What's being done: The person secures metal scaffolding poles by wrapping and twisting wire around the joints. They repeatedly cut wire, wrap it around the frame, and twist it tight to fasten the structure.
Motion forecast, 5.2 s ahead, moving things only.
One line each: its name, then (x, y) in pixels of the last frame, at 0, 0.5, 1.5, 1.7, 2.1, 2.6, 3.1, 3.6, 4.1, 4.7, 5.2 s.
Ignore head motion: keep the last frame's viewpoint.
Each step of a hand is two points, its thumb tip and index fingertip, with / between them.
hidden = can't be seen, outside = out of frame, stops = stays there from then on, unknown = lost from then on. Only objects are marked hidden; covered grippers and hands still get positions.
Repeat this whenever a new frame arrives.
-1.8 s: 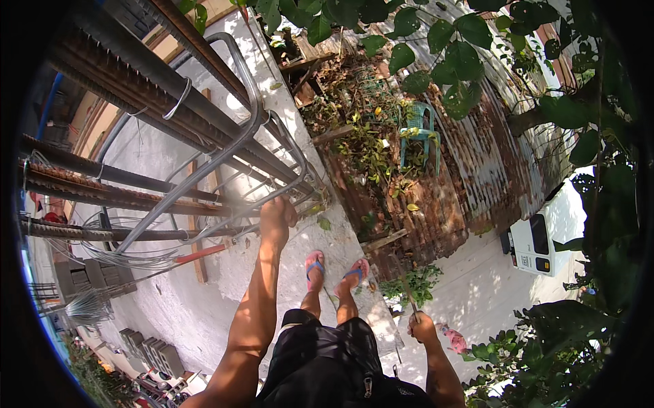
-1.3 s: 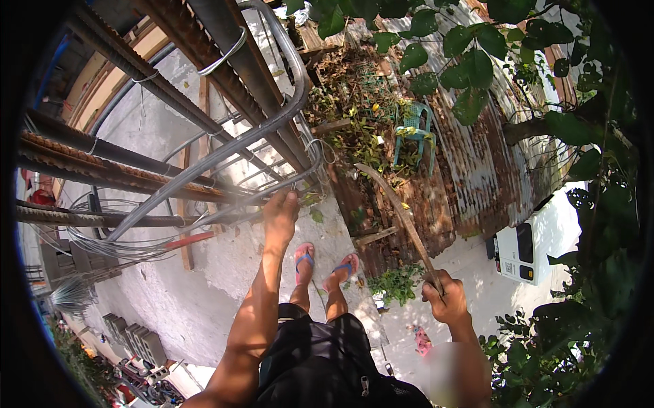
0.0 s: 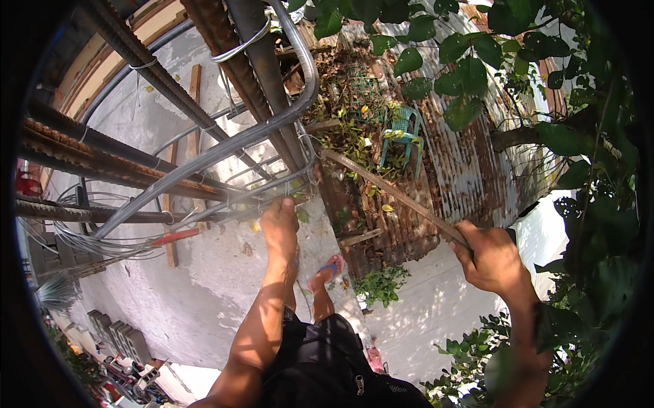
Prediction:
rusty rebar tying hook: (401, 196) (390, 201) (404, 190) (394, 202) (392, 204) (372, 210) (379, 236) (389, 203) (332, 152) (316, 121) (317, 121)
short silver tie wire: (306, 155) (310, 158) (312, 163) (311, 159) (320, 162) (312, 165) (315, 175) (314, 175) (309, 173) (308, 169) (307, 161)
left hand: (287, 197)/(294, 204) (296, 199)/(307, 206) (327, 157)/(336, 150) (326, 159)/(335, 145) (323, 169)/(335, 150) (322, 161)/(334, 150) (305, 183)/(316, 166) (302, 187)/(314, 179) (292, 183)/(303, 183) (287, 199)/(296, 200) (266, 173)/(283, 185)
right hand: (455, 246)/(462, 236) (429, 252)/(438, 256) (454, 217)/(455, 210) (452, 221)/(448, 205) (438, 219)/(446, 198) (409, 235)/(408, 226) (424, 271)/(427, 274) (363, 249)/(363, 245) (314, 184)/(319, 185) (311, 146)/(314, 143) (313, 155)/(316, 147)

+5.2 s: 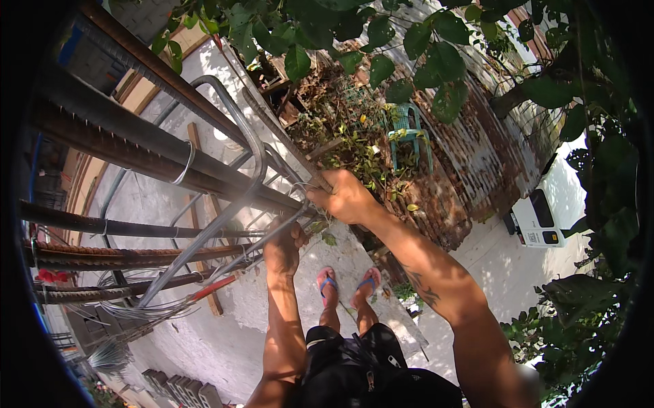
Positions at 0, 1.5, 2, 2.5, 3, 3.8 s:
rusty rebar tying hook: (301, 161) (317, 166) (360, 190) (384, 226) (386, 203) (394, 219)
short silver tie wire: (305, 199) (312, 205) (316, 207) stops
left hand: (272, 219)/(291, 224) (314, 217)/(327, 207) (318, 213)/(336, 209) (321, 217)/(340, 217) (318, 205)/(337, 201) (325, 196)/(339, 193)
right hand: (307, 193)/(308, 184) (318, 209)/(325, 202) (373, 245)/(373, 232) (424, 266)/(424, 249) (438, 226)/(439, 213) (431, 245)/(428, 227)

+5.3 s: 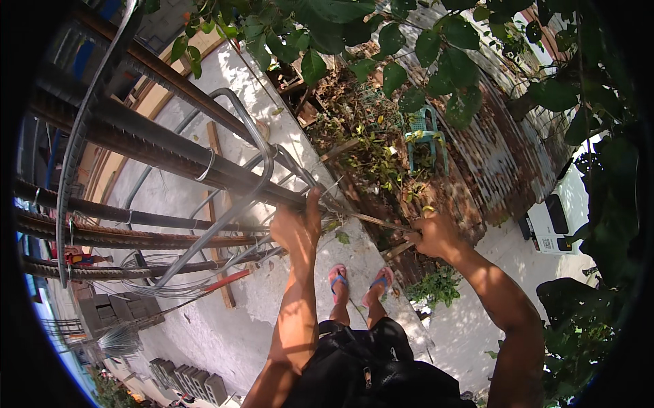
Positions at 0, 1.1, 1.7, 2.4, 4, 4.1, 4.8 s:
rusty rebar tying hook: (380, 221) (380, 216) (397, 237) (385, 176) (388, 188) (387, 193) (387, 212)
short silver tie wire: (331, 204) (326, 198) (326, 201) (324, 189) (307, 200) (307, 202) (322, 209)
left hand: (318, 189)/(302, 201) (314, 208)/(285, 194) (314, 210)/(298, 198) (307, 205)/(301, 204) (324, 210)/(302, 204) (323, 211)/(301, 203) (314, 189)/(315, 180)
right hand: (410, 239)/(421, 231) (422, 232)/(424, 223) (439, 259)/(421, 251) (435, 186)/(426, 170) (454, 218)/(441, 199) (454, 219)/(439, 197) (438, 229)/(449, 212)

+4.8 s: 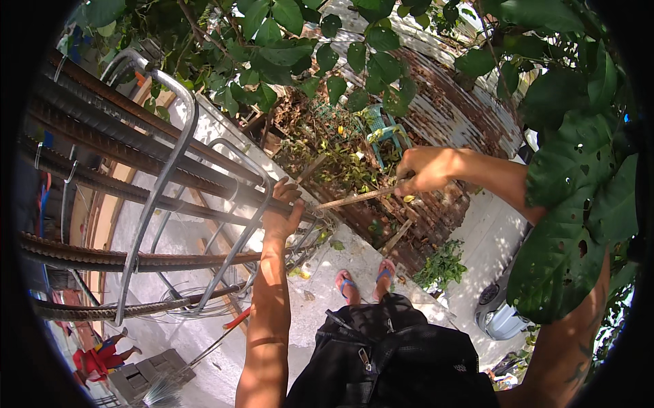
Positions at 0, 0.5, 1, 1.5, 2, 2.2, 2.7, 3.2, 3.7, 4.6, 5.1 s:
rusty rebar tying hook: (360, 197) (367, 209) (370, 231) (356, 190) (336, 174) (320, 151) (328, 142) (341, 148) (350, 167) (371, 209) (374, 214)
short silver tie wire: (312, 209) (315, 206) (312, 209) (308, 201) (301, 197) (301, 195) (303, 191) (299, 191) (301, 195) (308, 201) (309, 200)
left hand: (301, 200)/(299, 194) (298, 200)/(297, 198) (300, 201)/(298, 197) (304, 198)/(297, 192) (306, 198)/(298, 197) (307, 199)/(297, 196) (301, 200)/(298, 197) (305, 200)/(297, 195) (306, 199)/(298, 195) (244, 221)/(264, 194) (245, 197)/(278, 187)
right hand: (399, 196)/(407, 184) (410, 221)/(407, 199) (408, 245)/(394, 233) (406, 190)/(393, 179) (381, 154)/(371, 149) (350, 114)/(344, 112) (354, 123)/(361, 107) (385, 136)/(379, 121) (424, 154)/(397, 147) (406, 213)/(410, 228) (406, 220)/(411, 235)

